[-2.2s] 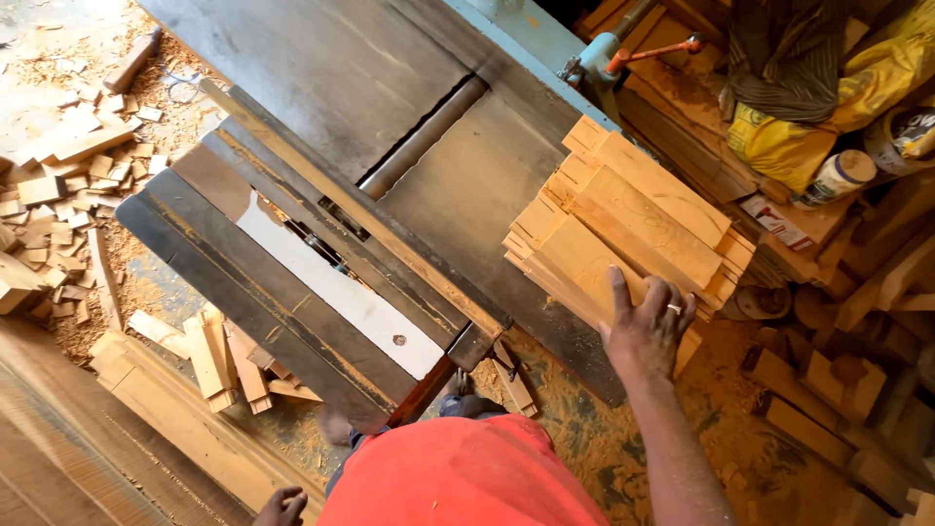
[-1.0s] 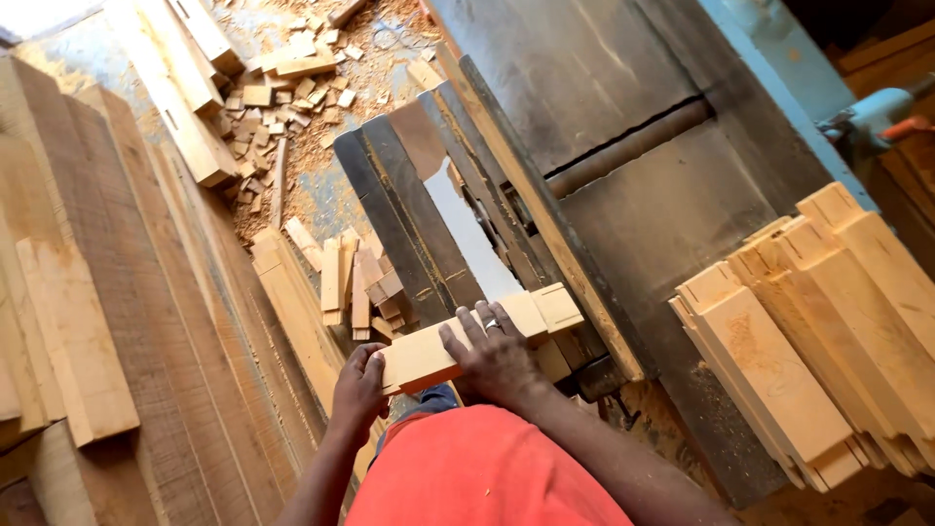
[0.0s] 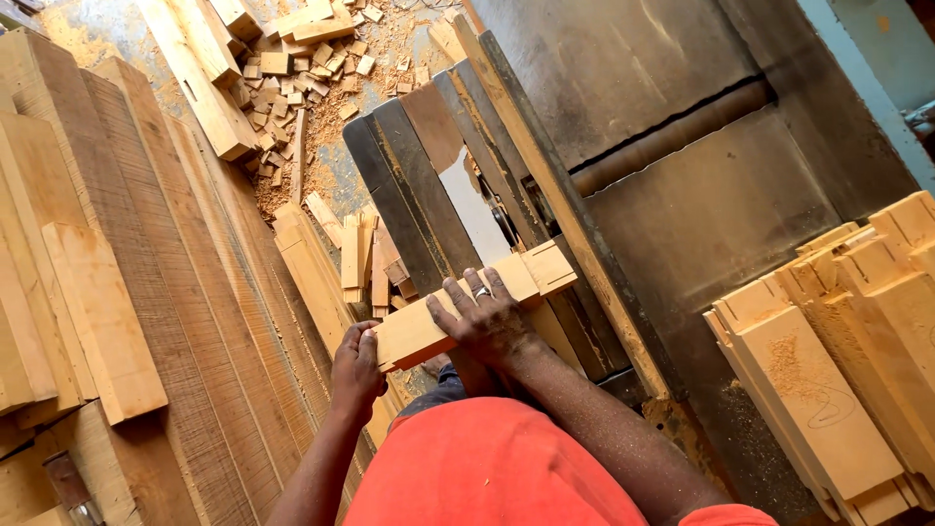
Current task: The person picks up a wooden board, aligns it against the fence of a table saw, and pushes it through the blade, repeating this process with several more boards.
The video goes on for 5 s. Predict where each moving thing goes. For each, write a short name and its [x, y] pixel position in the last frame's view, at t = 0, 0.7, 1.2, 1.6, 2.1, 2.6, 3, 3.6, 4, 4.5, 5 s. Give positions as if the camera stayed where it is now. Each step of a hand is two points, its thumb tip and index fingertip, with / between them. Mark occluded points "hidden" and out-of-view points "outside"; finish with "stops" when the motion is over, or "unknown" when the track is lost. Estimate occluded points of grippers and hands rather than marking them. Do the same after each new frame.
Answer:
wide tenoned wooden board: [470, 308] [473, 341] [481, 329] [474, 318] [472, 316] [500, 307] [488, 323] [478, 310] [475, 314] [486, 330] [479, 307]
left hand: [369, 330]/[383, 327] [365, 362]/[388, 356] [376, 341]/[385, 343] [376, 336]/[388, 339] [375, 335]/[388, 337] [384, 331]/[407, 331] [381, 329]/[393, 345] [375, 324]/[390, 338] [376, 332]/[387, 339] [381, 337]/[391, 349] [379, 323]/[392, 333]
right hand: [446, 318]/[434, 294] [466, 346]/[446, 326] [462, 365]/[444, 324] [457, 343]/[440, 309] [454, 346]/[438, 315] [473, 356]/[477, 336] [491, 369]/[491, 341] [472, 339]/[450, 316] [472, 343]/[451, 325] [469, 371]/[451, 326] [464, 326]/[443, 301]

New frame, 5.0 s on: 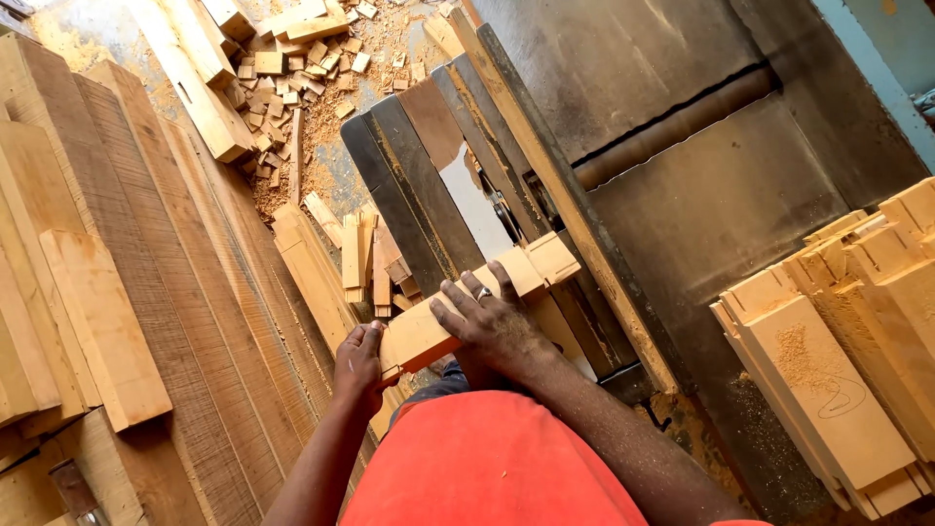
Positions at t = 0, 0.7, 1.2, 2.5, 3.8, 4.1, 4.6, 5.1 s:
wide tenoned wooden board: [476, 307] [481, 311] [455, 321] [345, 250] stops
narrow tenoned wooden board: [910, 311] [910, 311] hidden hidden hidden hidden [384, 372] [459, 305]
left hand: [375, 322]/[387, 332] [374, 319]/[388, 327] [313, 342]/[322, 343] [347, 363]/[344, 362] [400, 384]/[394, 378] [416, 338]/[399, 303] [408, 376]/[400, 324] [378, 346]/[389, 306]
right hand: [458, 325]/[438, 300] [464, 329]/[437, 302] [521, 343]/[516, 324] [541, 344]/[542, 330] unknown

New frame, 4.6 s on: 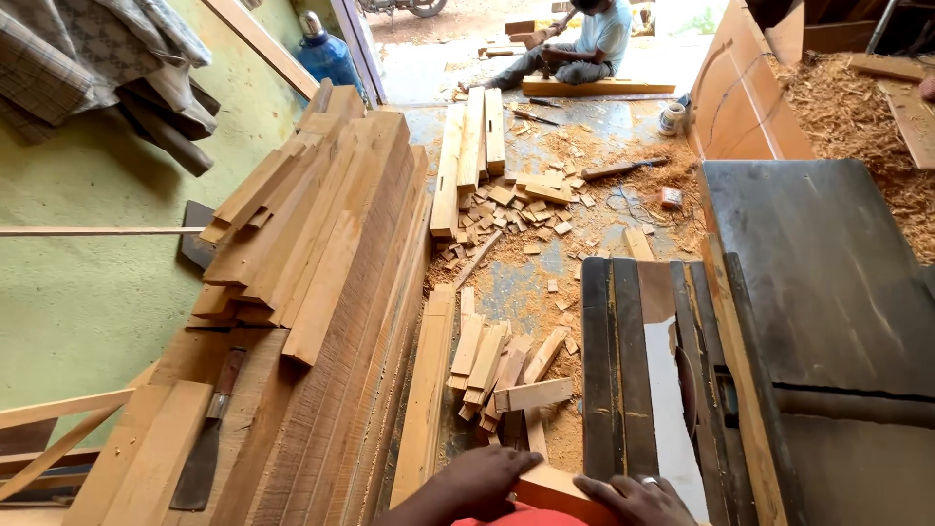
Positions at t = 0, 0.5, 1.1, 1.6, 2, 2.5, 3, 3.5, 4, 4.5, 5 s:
narrow tenoned wooden board: [562, 494] [597, 474] [611, 462] [607, 456] [596, 484] [602, 462] [600, 470] [632, 497] [610, 475] [604, 458] [602, 493]
left hand: [524, 506]/[536, 453] [502, 459]/[531, 430] [516, 453]/[541, 420] [517, 453]/[540, 418] [517, 482]/[517, 473] [522, 434]/[528, 437] [519, 429]/[529, 438] [537, 444]/[544, 459] [527, 437]/[526, 454] [518, 427]/[520, 442] [512, 465]/[517, 462]
right hand: [599, 519]/[581, 470] [601, 494]/[595, 442] [594, 467]/[600, 431] [595, 464]/[603, 428] [593, 522]/[594, 468] [582, 482]/[591, 445] [592, 497]/[595, 454] outside [607, 499]/[605, 462] [605, 483]/[601, 449] outside/[594, 484]

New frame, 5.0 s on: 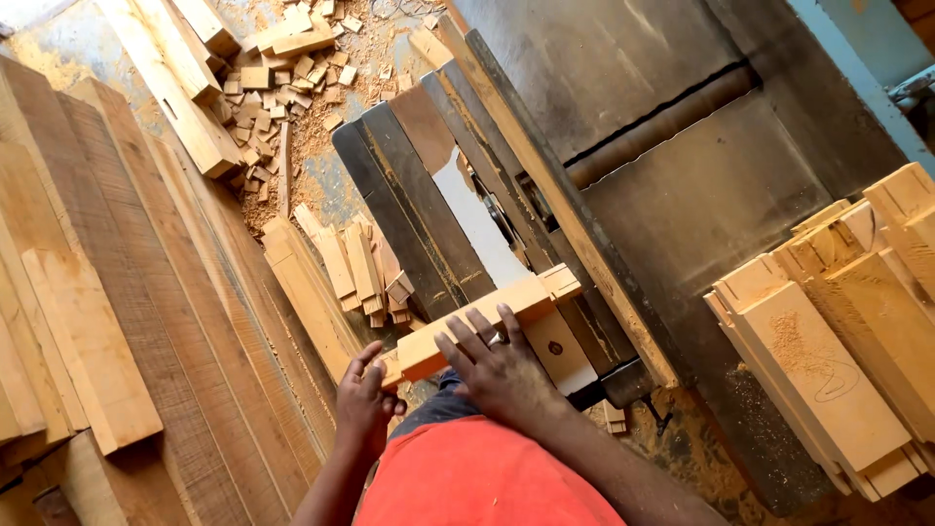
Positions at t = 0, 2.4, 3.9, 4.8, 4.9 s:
narrow tenoned wooden board: [476, 327] [368, 279] stops
tenoned wooden board with curved mark: [910, 219] hidden outside [459, 442] [464, 427]
left hand: [380, 362]/[387, 354] [323, 357]/[312, 359] [373, 414]/[369, 398] [377, 453]/[385, 399] [377, 441]/[386, 395]

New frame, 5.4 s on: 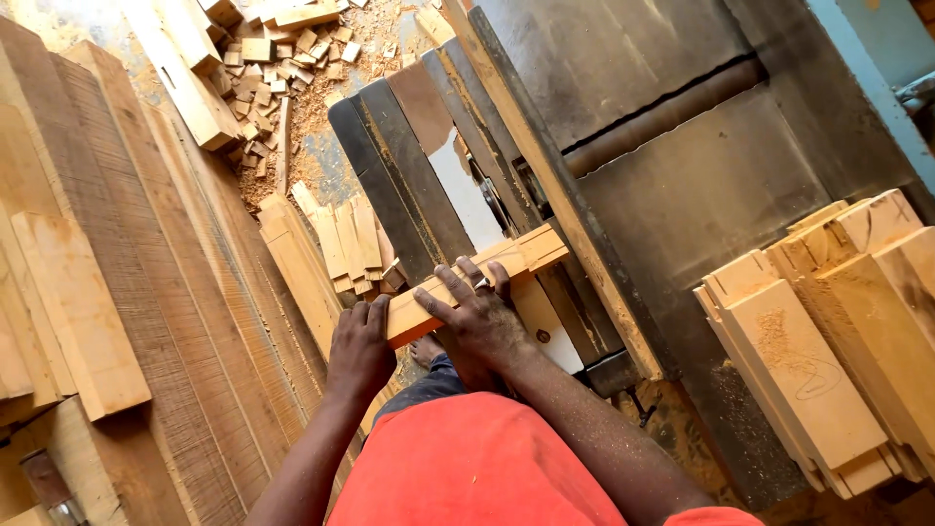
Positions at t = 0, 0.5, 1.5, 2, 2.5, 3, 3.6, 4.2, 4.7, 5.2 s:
tenoned wooden board with curved mark: [473, 286] [471, 280] [460, 286] [489, 285] [477, 301] [472, 286] [469, 335] [463, 296] [462, 293] [353, 393]
left hand: [378, 337]/[384, 295] [374, 338]/[378, 296] [358, 314]/[375, 312] [423, 366]/[387, 311] [389, 360]/[385, 319] [385, 349]/[379, 308] [387, 360]/[387, 353] [367, 323]/[376, 321] [367, 324]/[379, 323] [261, 413]/[276, 410]
right hand: [444, 314]/[420, 292] [444, 316]/[418, 294] [441, 314]/[423, 290] [452, 322]/[472, 290] [466, 347]/[453, 311] [455, 321]/[441, 293] [466, 351]/[464, 326] [447, 325]/[434, 294] [456, 319]/[435, 292] [466, 391]/[462, 379]

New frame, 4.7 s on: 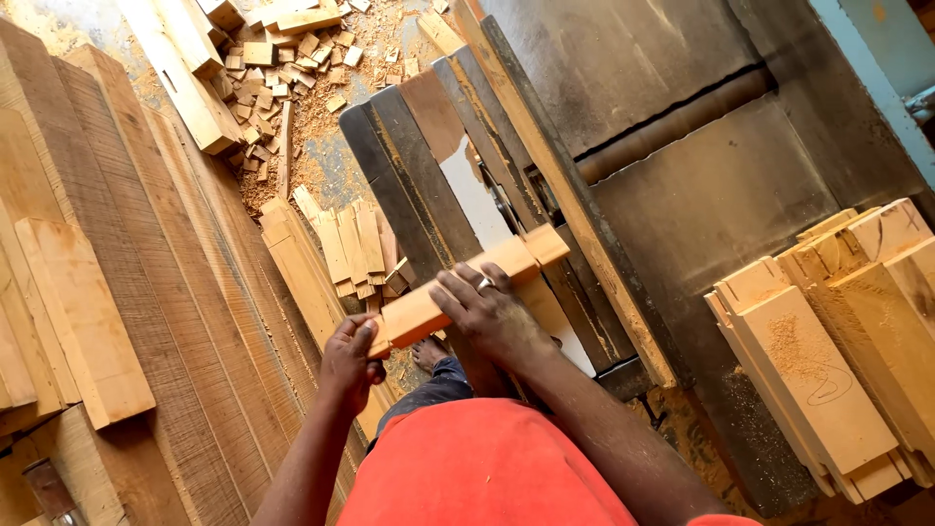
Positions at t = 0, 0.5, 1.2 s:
tenoned wooden board with curved mark: [465, 291] [353, 393] [336, 272]
left hand: [369, 322]/[380, 322] [260, 414]/[276, 410] [306, 321]/[305, 322]
right hand: [459, 316]/[438, 289] [469, 389]/[465, 377] [460, 388]/[466, 371]

